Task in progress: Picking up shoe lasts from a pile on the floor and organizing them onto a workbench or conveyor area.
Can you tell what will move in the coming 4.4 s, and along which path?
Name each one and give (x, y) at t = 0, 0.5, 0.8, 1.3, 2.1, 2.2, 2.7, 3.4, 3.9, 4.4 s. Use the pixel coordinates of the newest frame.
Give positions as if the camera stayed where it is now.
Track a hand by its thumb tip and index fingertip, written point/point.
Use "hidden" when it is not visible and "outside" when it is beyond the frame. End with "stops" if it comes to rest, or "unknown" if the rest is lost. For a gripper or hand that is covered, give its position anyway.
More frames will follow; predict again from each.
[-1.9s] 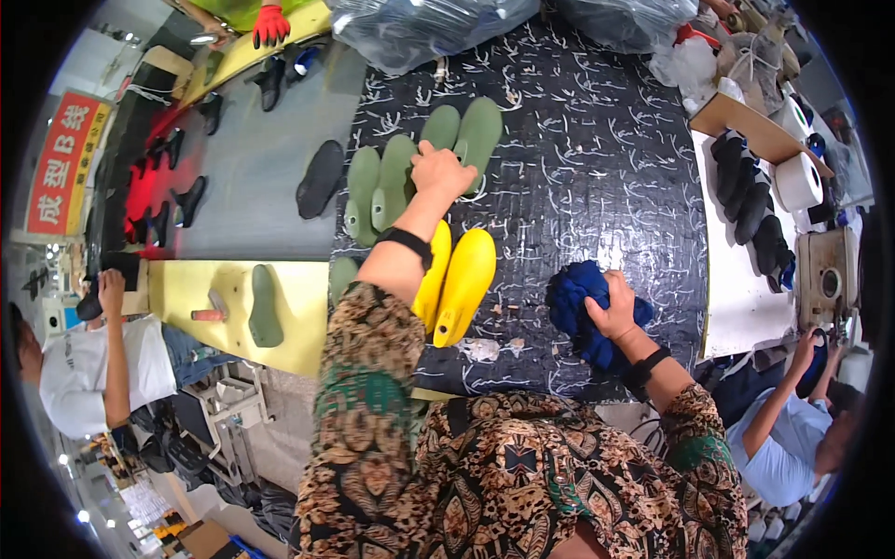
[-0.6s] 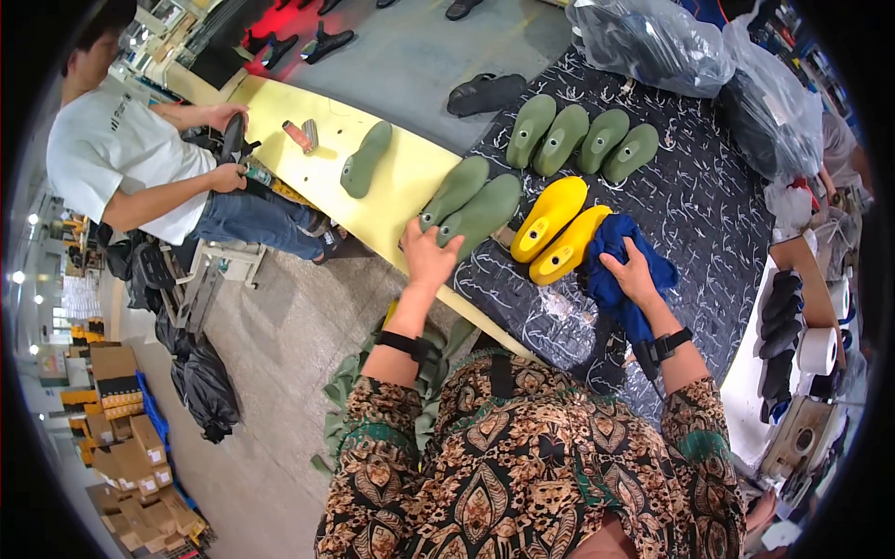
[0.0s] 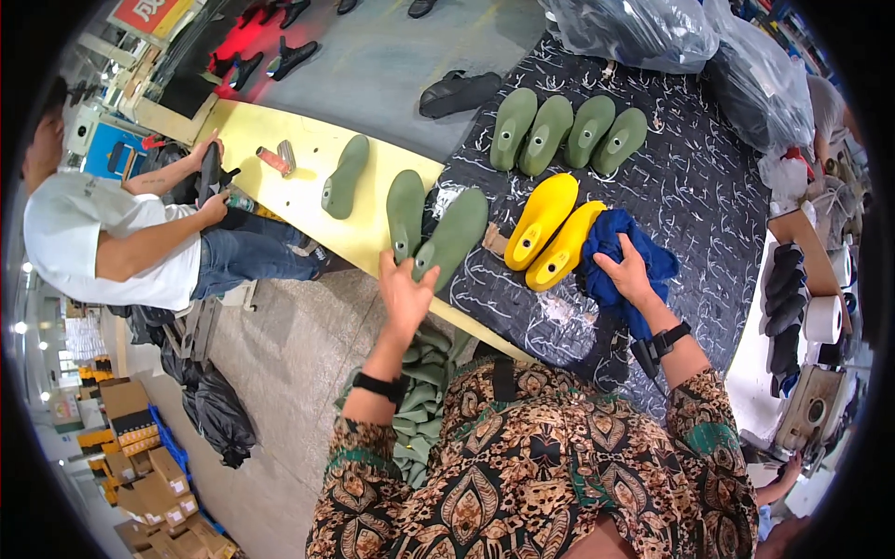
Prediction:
blue cloth: (629, 266) (630, 269) (630, 271) (628, 268) (705, 214) (736, 186) (713, 203) stops
green shoe last: (406, 212) (414, 193) (464, 223) (458, 217) stops
green shoe last: (453, 235) (456, 221) (493, 250) (495, 239) stops
left hand: (435, 271)/(416, 262) (437, 255)/(423, 240) (473, 286)/(459, 271) (341, 210)/(323, 199) (508, 265)/(487, 233) (496, 259)/(474, 230) (365, 193)/(330, 175) (346, 194)/(317, 175) (385, 246)/(371, 228) (380, 254)/(369, 235)

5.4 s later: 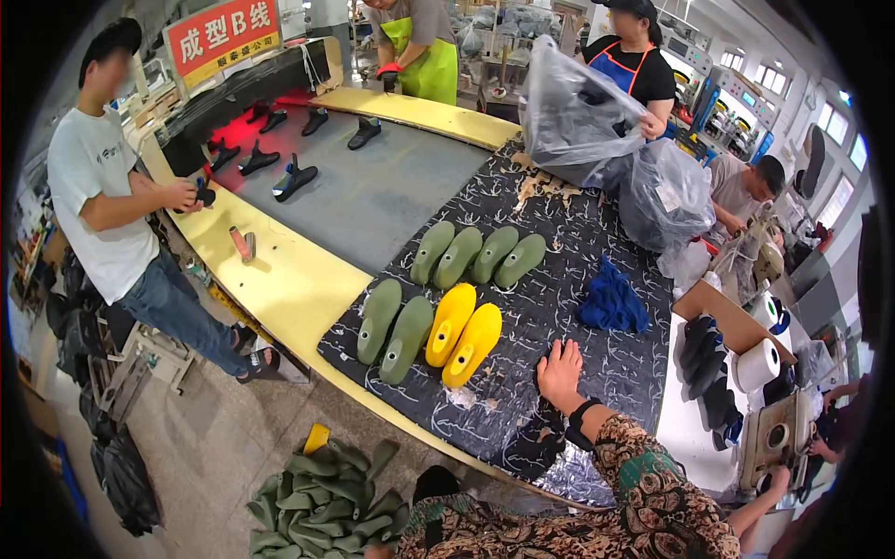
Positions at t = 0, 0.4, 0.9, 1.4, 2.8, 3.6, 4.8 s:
green shoe last: hidden hidden hidden hidden (368, 524) (491, 361) (491, 361)
green shoe last: hidden hidden hidden hidden (418, 505) (523, 368) (523, 368)
left hand: (377, 517)/(379, 517) (385, 527)/(386, 526) outside (398, 548)/(397, 546) (354, 547)/(377, 535) (427, 497)/(435, 498) outside
right hand: (545, 360)/(560, 341) (543, 371)/(557, 353) (565, 330)/(575, 317) (412, 520)/(412, 516) (432, 496)/(418, 520) (479, 480)/(477, 497) (440, 536)/(446, 534)

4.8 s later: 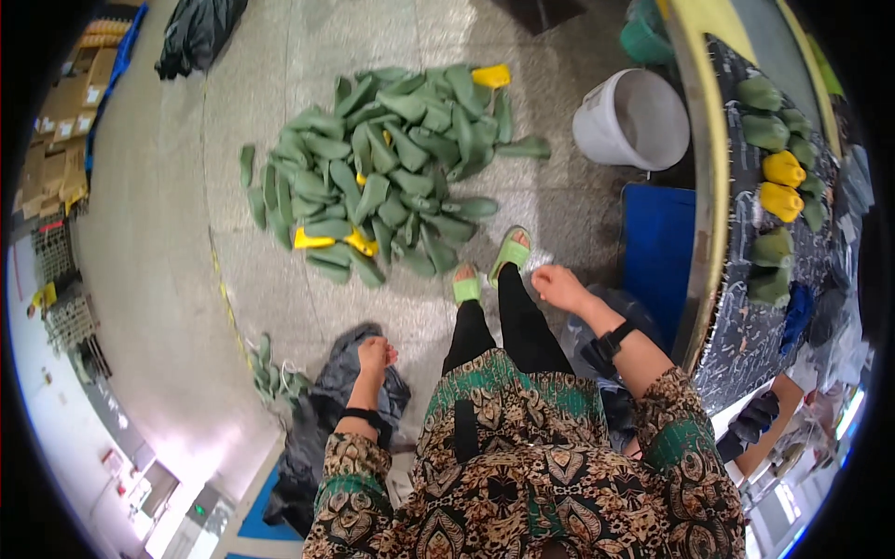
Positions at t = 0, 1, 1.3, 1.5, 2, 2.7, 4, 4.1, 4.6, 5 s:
green shoe last: (450, 226) (450, 226) (460, 227) (449, 234) (434, 270) (484, 264) (798, 221) (806, 224) (798, 215) (790, 210)
green shoe last: (471, 208) (471, 208) (471, 208) (471, 208) (478, 219) (578, 264) (789, 291) (796, 282) (794, 246) (788, 238)
left hand: (386, 340)/(390, 341) (455, 253)/(443, 254) (463, 220)/(449, 226) (459, 228)/(452, 232) (432, 276)/(437, 283) (473, 251)/(480, 252) (820, 234)/(805, 233) (828, 242)/(815, 233) (793, 233)/(800, 220) (790, 181)/(790, 168)
right hand: (534, 283)/(535, 287) (481, 278)/(481, 285) (484, 250)/(488, 256) (483, 228)/(484, 239) (476, 219)/(480, 223) (599, 279)/(585, 275) (805, 320)/(795, 315) (813, 305)/(803, 302) (800, 253)/(798, 256) (788, 286)/(804, 291)

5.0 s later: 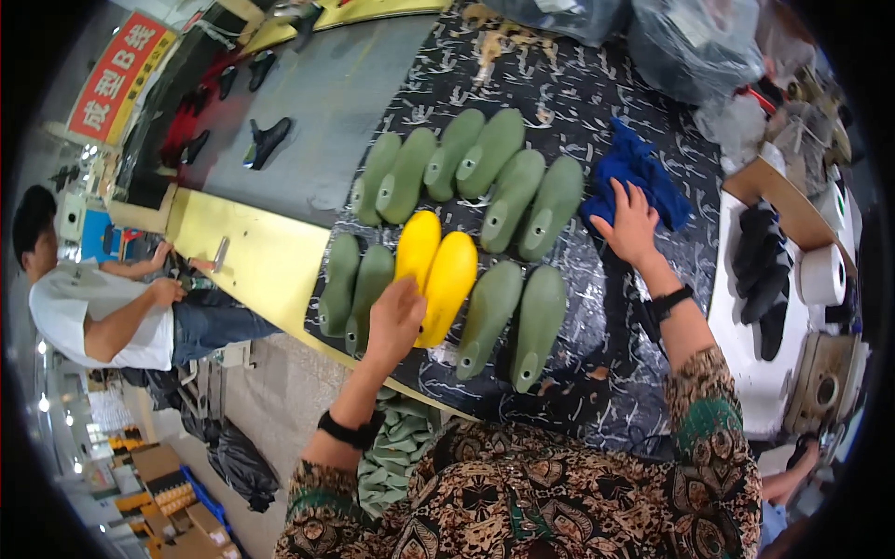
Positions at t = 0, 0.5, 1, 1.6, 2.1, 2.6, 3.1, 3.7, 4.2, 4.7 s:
green shoe last: (432, 364) (432, 364) (432, 364) (432, 364) (442, 356) (434, 399) (417, 442) (384, 442) (402, 384) (564, 301)
green shoe last: hidden hidden (397, 371) (397, 371) (397, 371) (397, 371) (425, 369) (402, 410) (455, 365) (522, 330)
left hand: (422, 303)/(415, 281) (392, 451)/(391, 445) (420, 484)/(424, 483) (439, 451)/(444, 448) (438, 366)/(454, 365) (433, 397)/(443, 391) (419, 446)/(430, 440) (369, 443)/(383, 436) (385, 373)/(414, 369) (579, 305)/(595, 320)
right hand: (599, 220)/(617, 180) (614, 195)/(626, 161) (370, 398)/(366, 385) (455, 382)/(461, 379) (434, 340)/(443, 324) (399, 356)/(395, 357) (435, 357)/(436, 355) (413, 411)/(427, 401) (476, 372)/(495, 370) (607, 318)/(614, 326)

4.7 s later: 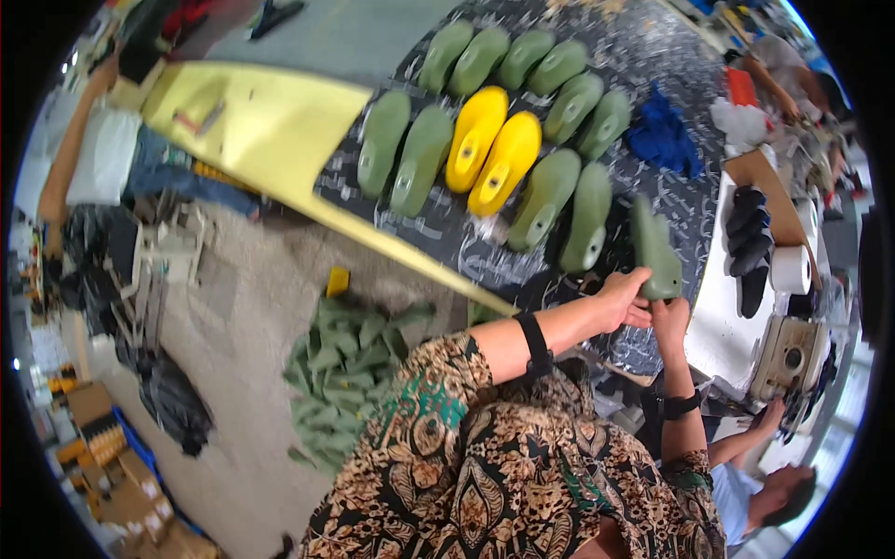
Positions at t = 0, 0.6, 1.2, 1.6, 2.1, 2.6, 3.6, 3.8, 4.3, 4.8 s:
green shoe last: (653, 252) hidden hidden hidden hidden hidden (646, 184) stops
green shoe last: (592, 280) (659, 259) stops
green shoe last: (414, 313) (414, 313) (417, 310) (428, 315) (440, 321) (430, 329) (542, 301) (618, 270) (615, 205) (671, 141)
green shoe last: (378, 325) (378, 325) (378, 325) (378, 325) (383, 330) (391, 353) (415, 298) (467, 261) (477, 130) (600, 136)
left hand: (644, 264)/(644, 286) (375, 363)/(386, 362) (396, 318)/(391, 314) (336, 310)/(335, 300) (398, 314)/(390, 325) (391, 357)/(396, 354) (385, 362)/(403, 292) (431, 320)/(450, 243) (448, 173)/(478, 124) (580, 145)/(589, 136)
right hand: (657, 287)/(657, 298) (437, 334)/(436, 329) (434, 315)/(419, 295) (443, 323)/(440, 307) (454, 330)/(451, 314) (434, 342)/(444, 322) (536, 307)/(533, 280) (618, 271)/(601, 258) (621, 191)/(617, 201) (660, 132)/(675, 147)

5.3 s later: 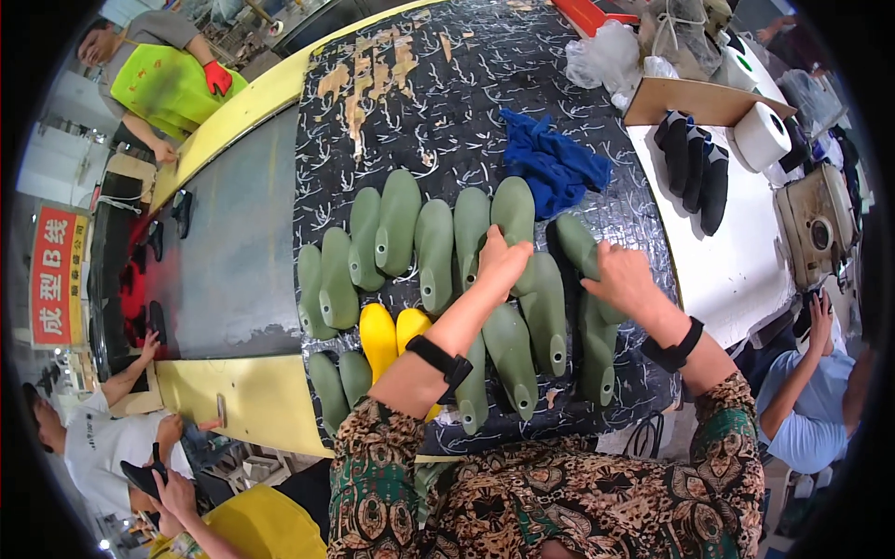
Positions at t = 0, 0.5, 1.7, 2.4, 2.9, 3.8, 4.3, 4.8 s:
blue cloth: (552, 164) (544, 147) (560, 139) (541, 132) stops
green shoe last: (329, 391) (329, 391) (329, 391) (321, 390) (299, 398) (229, 400) stops
green shoe last: (357, 380) (357, 380) (357, 380) (359, 391) (266, 353) (236, 202) (236, 202) hidden
green shoe last: (313, 291) (313, 291) (313, 291) (313, 291) (313, 291) (313, 291) (282, 380) (264, 396)
green shoe last: (337, 278) (337, 278) (337, 278) (337, 278) (337, 278) (335, 280) (335, 337) hidden
green shoe last: (582, 252) (568, 255) (581, 216) (463, 296) hidden hidden hidden hidden
green shoe last: (513, 224) (511, 202) (511, 202) (511, 202) hidden hidden hidden hidden
left hand: (523, 249)/(498, 227) (564, 245)/(524, 237) (590, 272)/(591, 225) (367, 420)/(349, 420) (324, 432)/(316, 421) (329, 337)/(300, 312) (297, 413)/(277, 402) (269, 426)/(250, 422)
right hand: (583, 273)/(606, 247) (526, 182)/(531, 146) (568, 114)/(580, 116) (351, 375)/(352, 338) (263, 311)/(282, 303) (335, 241)/(340, 218) (331, 280)/(355, 275) (290, 166)/(293, 164)

